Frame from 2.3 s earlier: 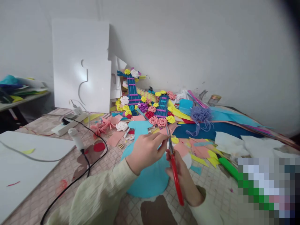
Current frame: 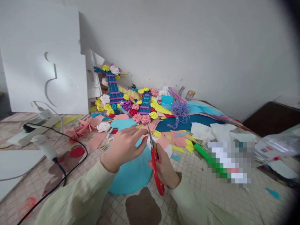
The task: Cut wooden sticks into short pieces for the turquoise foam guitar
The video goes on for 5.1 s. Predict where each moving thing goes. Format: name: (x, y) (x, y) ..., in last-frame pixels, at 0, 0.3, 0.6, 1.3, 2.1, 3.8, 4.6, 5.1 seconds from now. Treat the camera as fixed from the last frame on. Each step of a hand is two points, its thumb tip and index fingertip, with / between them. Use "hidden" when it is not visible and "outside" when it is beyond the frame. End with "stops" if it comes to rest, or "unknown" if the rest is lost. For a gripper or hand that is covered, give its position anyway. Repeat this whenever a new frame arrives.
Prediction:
red-handled scissors: (154, 154) (163, 150) (163, 150) (160, 148) (160, 146) (153, 151) (154, 150) (156, 155)
thin wooden stick: (146, 134) (150, 127) (148, 127) (146, 125) (145, 124) (143, 129) (144, 130) (148, 132)
left hand: (146, 138)/(148, 134) (137, 130)/(133, 136) (175, 183)/(165, 137) (173, 169)/(164, 145) (173, 164)/(166, 145) (139, 134)/(141, 133) (139, 136)/(141, 135) (143, 137)/(145, 137)
right hand: (149, 160)/(153, 153) (156, 152)/(160, 148) (154, 156)/(158, 151) unknown

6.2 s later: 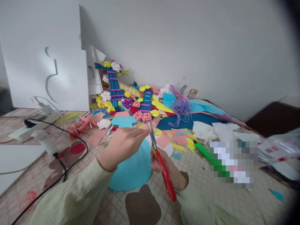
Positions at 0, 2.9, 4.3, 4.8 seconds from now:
red-handled scissors: (158, 156) (163, 146) hidden (157, 148)
thin wooden stick: (150, 131) (145, 123) (148, 127) (146, 125)
left hand: (143, 135)/(149, 134) (177, 178)/(168, 148) (142, 133)/(147, 129) (137, 130)/(143, 127)
right hand: (151, 164)/(155, 161) (151, 151)/(153, 149) unknown

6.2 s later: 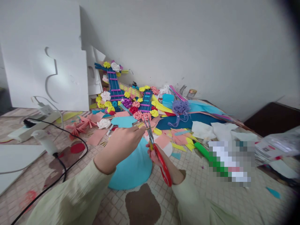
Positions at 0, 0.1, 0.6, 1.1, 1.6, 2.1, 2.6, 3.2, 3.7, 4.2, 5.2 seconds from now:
red-handled scissors: (155, 148) (155, 147) (158, 154) (163, 146) (166, 147) (163, 144) (163, 144) (163, 145) (158, 152) stops
thin wooden stick: (146, 129) (146, 129) (149, 132) (153, 125) (152, 125) hidden hidden (156, 124) (155, 134) (156, 134) (149, 130)
left hand: (140, 134)/(143, 131) (140, 134)/(143, 132) (142, 136)/(145, 135) (162, 150)/(158, 126) (178, 188)/(168, 137) (177, 176)/(169, 146) (176, 175)/(168, 149) (149, 137)/(155, 130) (150, 140)/(150, 137) (147, 139)/(150, 137) (144, 136)/(145, 136)
right hand: (149, 151)/(147, 149) (149, 150)/(147, 149) (150, 163)/(155, 159) (155, 149)/(159, 149) (155, 152)/(158, 150) unknown

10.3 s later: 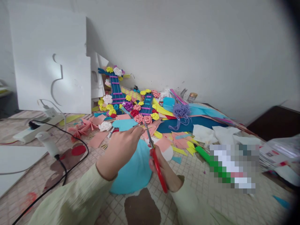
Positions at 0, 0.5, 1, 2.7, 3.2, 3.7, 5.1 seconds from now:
red-handled scissors: (153, 152) (154, 151) (154, 152) (164, 149) (163, 148) (163, 147) (156, 153)
left hand: (138, 135)/(140, 135) (144, 137)/(143, 136) (142, 137)/(141, 138) (179, 188)/(163, 137) (176, 181)/(166, 144) (174, 186)/(166, 148) (142, 136)/(141, 137)

